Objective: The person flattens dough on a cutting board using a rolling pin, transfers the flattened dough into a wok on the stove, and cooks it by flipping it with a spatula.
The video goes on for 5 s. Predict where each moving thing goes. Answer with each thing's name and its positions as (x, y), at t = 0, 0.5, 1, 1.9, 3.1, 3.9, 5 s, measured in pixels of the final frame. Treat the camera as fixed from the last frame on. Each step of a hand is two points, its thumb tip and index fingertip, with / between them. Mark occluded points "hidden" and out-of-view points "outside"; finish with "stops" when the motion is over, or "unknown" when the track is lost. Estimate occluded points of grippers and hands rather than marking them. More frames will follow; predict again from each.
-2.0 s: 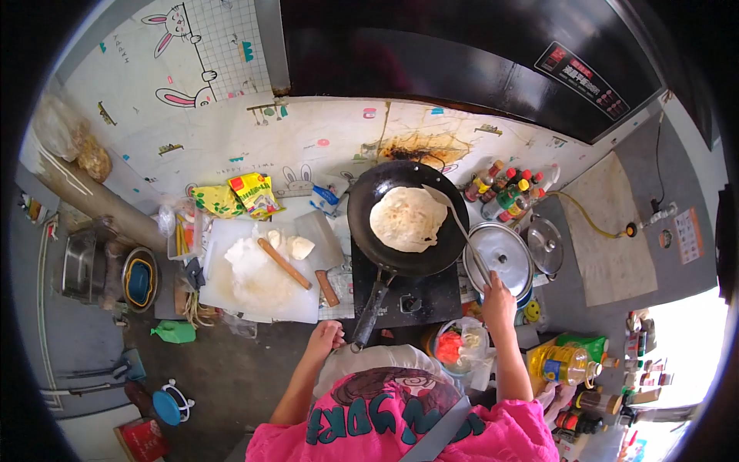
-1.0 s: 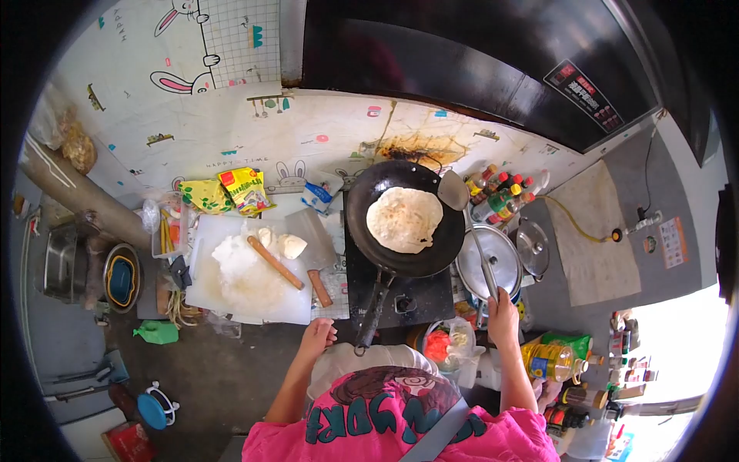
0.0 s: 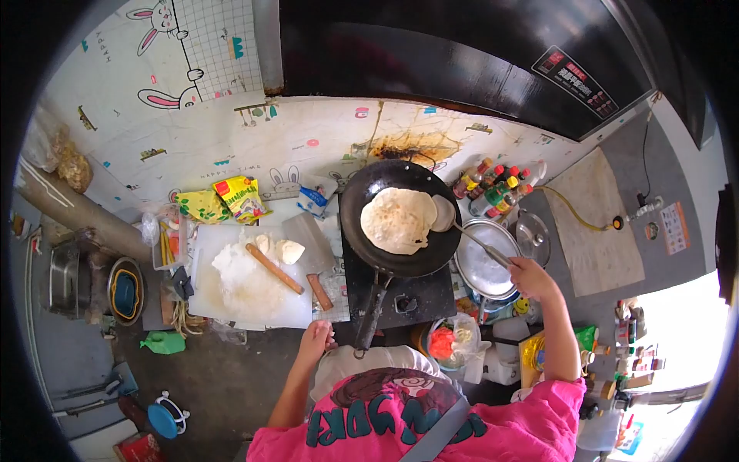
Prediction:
long-handled metal spatula: (473, 239) (442, 255) (485, 240) (460, 235) (471, 238) (462, 238) (431, 261)
round flatbread: (398, 219) (380, 216) (440, 202) (408, 214) stops
left hand: (327, 323)/(331, 325) (334, 326)/(339, 329) (347, 325)/(349, 329) (341, 325)/(345, 328) (341, 328)/(343, 328) (342, 328)/(344, 328) (343, 333)/(346, 335)
right hand: (509, 266)/(506, 264) (475, 280)/(476, 282) (509, 298)/(502, 286) (477, 293)/(484, 279) (493, 282)/(496, 270) (489, 283)/(487, 276) (464, 311)/(467, 294)

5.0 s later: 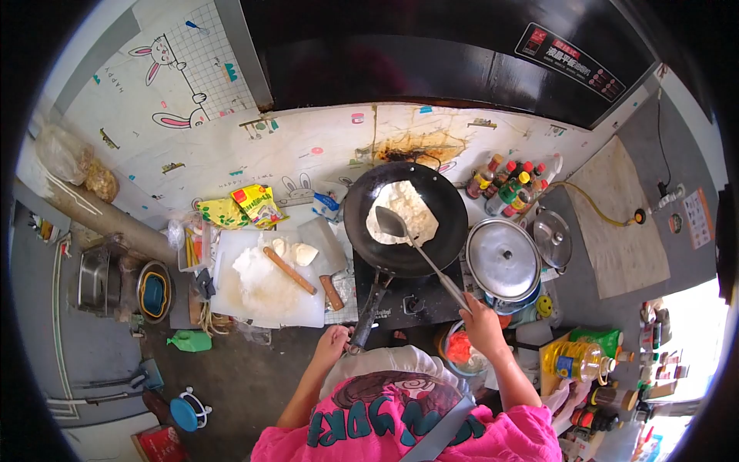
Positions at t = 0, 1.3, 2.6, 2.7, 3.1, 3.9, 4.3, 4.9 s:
long-handled metal spatula: (428, 260) (446, 243) (467, 266) (470, 254) (446, 269) (454, 235) (446, 237) (441, 253)
round flatbread: (402, 214) (392, 207) (404, 221) (404, 222) (407, 221) (397, 236) stops
right hand: (462, 312)/(466, 294) (481, 274)/(469, 279) (517, 309)/(517, 291) (520, 307)/(521, 287) (496, 313)/(496, 292) (486, 288)/(489, 273) (471, 278)/(467, 283) (462, 307)/(466, 304)

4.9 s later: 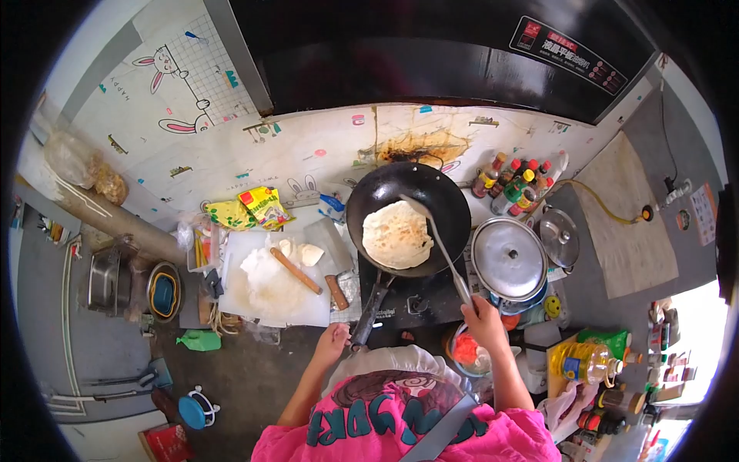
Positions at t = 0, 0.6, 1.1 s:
long-handled metal spatula: (442, 252) (431, 287) (442, 256)
left hand: (346, 329)/(348, 328) (362, 327)/(360, 322) (361, 328)/(361, 322)
right hand: (463, 306)/(467, 303) (472, 330)/(482, 327) (465, 300)/(473, 298)

